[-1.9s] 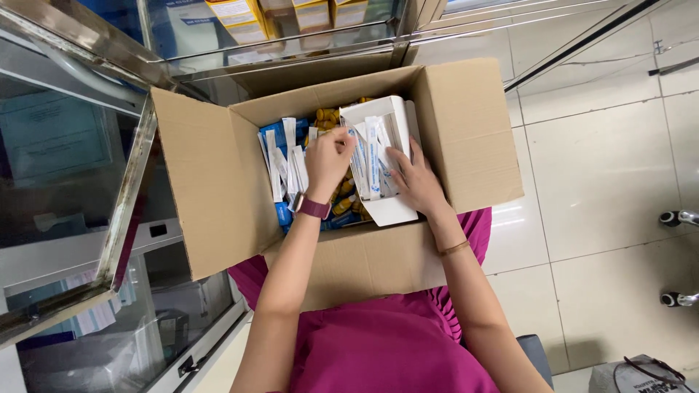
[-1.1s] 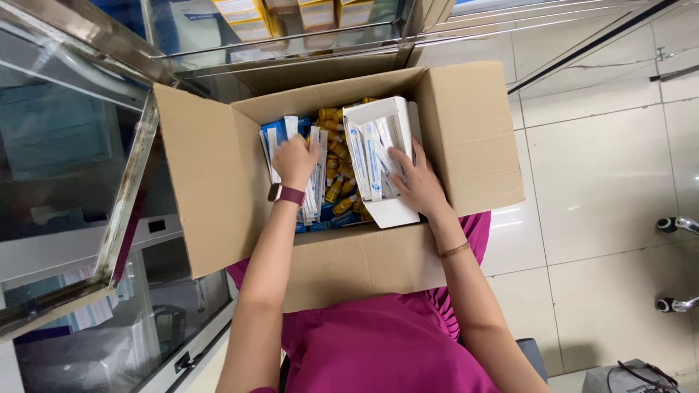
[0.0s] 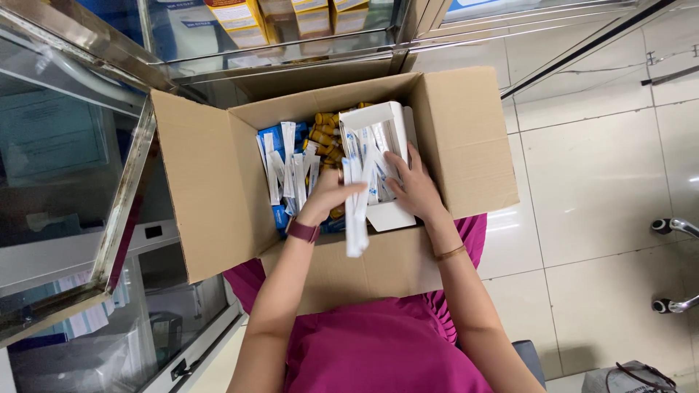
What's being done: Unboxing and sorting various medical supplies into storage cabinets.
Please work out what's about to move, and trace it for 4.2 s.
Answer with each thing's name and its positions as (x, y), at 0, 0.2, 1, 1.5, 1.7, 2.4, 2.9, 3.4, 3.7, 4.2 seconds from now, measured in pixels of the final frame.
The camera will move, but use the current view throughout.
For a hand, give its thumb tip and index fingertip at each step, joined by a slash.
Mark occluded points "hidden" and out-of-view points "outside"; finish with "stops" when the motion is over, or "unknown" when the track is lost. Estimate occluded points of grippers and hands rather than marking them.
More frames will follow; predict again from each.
bunch of wrapped tongue depressors: (356, 203) (355, 180) (369, 171) hidden hidden hidden hidden hidden hidden hidden
wrapped tongue depressors: hidden hidden hidden (305, 197) (300, 192) (367, 161) (376, 184) (371, 167) stops
wrapped tongue depressors: hidden hidden hidden hidden hidden hidden hidden hidden (296, 189) (306, 161)
left hand: (363, 184)/(362, 185) (359, 158)/(353, 168) (365, 140)/(349, 153) (313, 187)/(295, 176) (297, 180)/(291, 174) (365, 147)/(366, 149) (380, 168)/(375, 171) (369, 142)/(361, 148) (315, 175)/(298, 174) (311, 160)/(302, 163)

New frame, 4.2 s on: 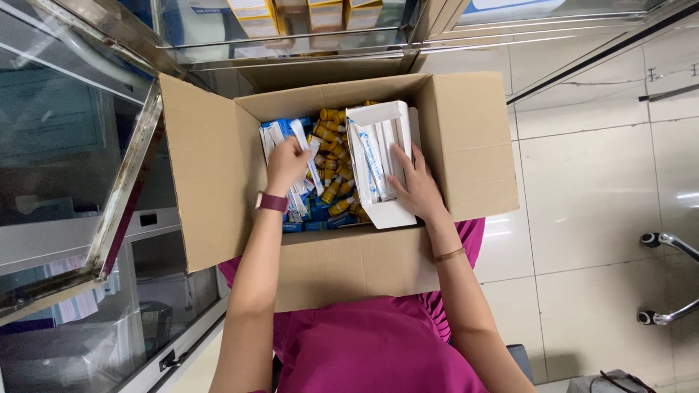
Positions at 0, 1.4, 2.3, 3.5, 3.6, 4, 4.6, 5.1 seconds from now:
wrapped tongue depressors: (307, 157) (379, 165) hidden hidden hidden hidden hidden hidden
wrapped tongue depressors: hidden (287, 156) (379, 162) (382, 162) (383, 161) (382, 162) hidden hidden
bunch of wrapped tongue depressors: hidden hidden hidden (291, 157) (291, 157) (290, 154) (308, 162) (384, 167)
left hand: (311, 156)/(303, 159) (308, 168)/(300, 162) (364, 142)/(368, 148) (372, 187)/(386, 170) (360, 181)/(374, 167) (299, 168)/(284, 156) (301, 178)/(283, 142) (382, 193)/(373, 171)

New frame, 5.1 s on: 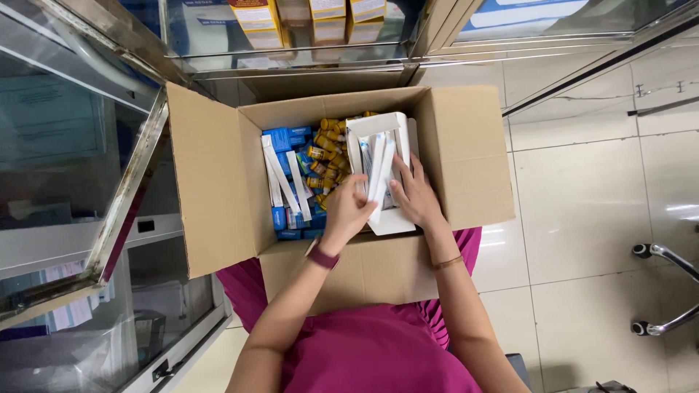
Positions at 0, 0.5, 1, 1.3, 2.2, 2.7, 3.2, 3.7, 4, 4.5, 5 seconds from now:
wrapped tongue depressor: (298, 186) (298, 186) (300, 187) (312, 174) (377, 176) (377, 176) hidden hidden hidden hidden hidden
bunch of wrapped tongue depressors: (275, 172) (275, 172) (275, 172) (275, 172) (274, 161) (321, 191) (377, 175) (381, 176) (374, 172) stops
left hand: (377, 203)/(367, 181) (373, 189)/(365, 186) (310, 178)/(298, 180) (315, 163)/(310, 175) (284, 165)/(275, 156) (331, 192)/(330, 184) (377, 168)/(365, 174) (388, 161)/(371, 170) (338, 167)/(335, 171) (309, 167)/(300, 167) (284, 192)/(277, 191)

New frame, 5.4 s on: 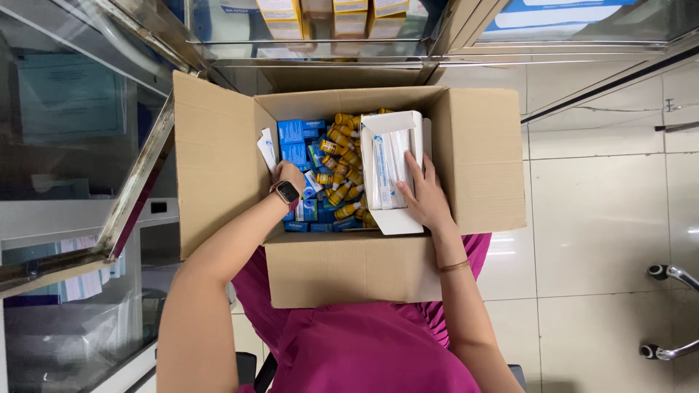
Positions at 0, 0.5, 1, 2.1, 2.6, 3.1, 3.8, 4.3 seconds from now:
white and blue tongue depressor box: (393, 170) (392, 165) (391, 163) (381, 171) (367, 170) (371, 168) (365, 171) (368, 165)
wrapped tongue depressors: (269, 153) (360, 161) (393, 158) hidden hidden hidden hidden hidden
left hand: (294, 184)/(288, 182) (373, 202)/(373, 200) (387, 193)/(396, 184) (359, 148)/(345, 132) (335, 163)/(317, 151) (338, 166)/(328, 154) (317, 149)/(331, 150) (345, 177)/(332, 147)
right hand: (399, 180)/(409, 151) (404, 176)/(409, 149) (407, 171)/(410, 145) (405, 175)/(405, 152) (406, 192)/(422, 151) (400, 174)/(447, 138) (378, 207)/(389, 170) (380, 202)/(371, 172)

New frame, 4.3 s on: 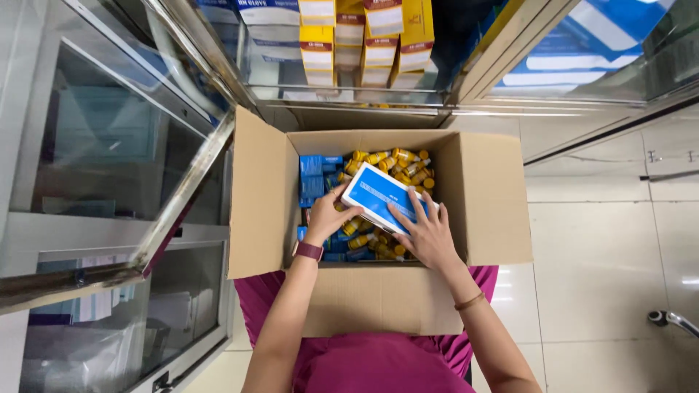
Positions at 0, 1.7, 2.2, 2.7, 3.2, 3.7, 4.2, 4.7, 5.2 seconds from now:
white and blue tongue depressor box: (386, 200) outside outside hidden hidden hidden hidden hidden hidden
yellow medicine carton: (318, 11) (318, 11) (318, 11) (310, 21) (289, 79) (339, 195) (359, 186) (359, 191) (342, 183)
left hand: (363, 210)/(351, 182) (344, 187)/(342, 185) (347, 188)/(344, 187) (341, 186)/(340, 186) (323, 200)/(302, 176) (334, 203)/(308, 181) (320, 203)/(301, 175) (328, 194)/(314, 168) (313, 206)/(322, 180)
right hand: (395, 235)/(389, 206) outside outside outside (322, 126)/(297, 52) (358, 200)/(359, 160) (389, 180)/(387, 170) (373, 174)/(376, 173) (383, 149)/(386, 149)

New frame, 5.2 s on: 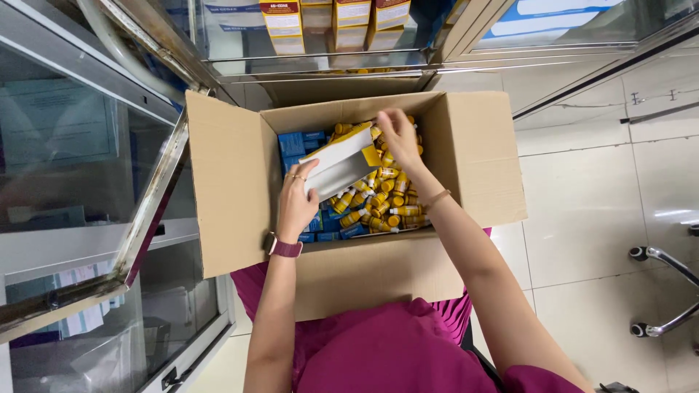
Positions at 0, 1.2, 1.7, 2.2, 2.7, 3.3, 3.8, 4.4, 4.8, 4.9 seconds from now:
small yellow bottle: hidden (335, 179) (362, 161) stops
small yellow bottle: hidden hidden hidden (404, 170) (406, 184) (369, 167) stops
small yellow bottle: hidden hidden hidden hidden hidden hidden hidden (397, 174) (394, 182) (386, 184)
right hand: (378, 120)/(380, 119) (341, 176)/(348, 171) (365, 161)/(369, 152) (412, 178)/(402, 168) (413, 186)/(411, 178) (369, 169)/(371, 163) (390, 160)/(396, 158) (405, 179)/(402, 174) (403, 182)/(411, 178) (395, 180)/(399, 177)

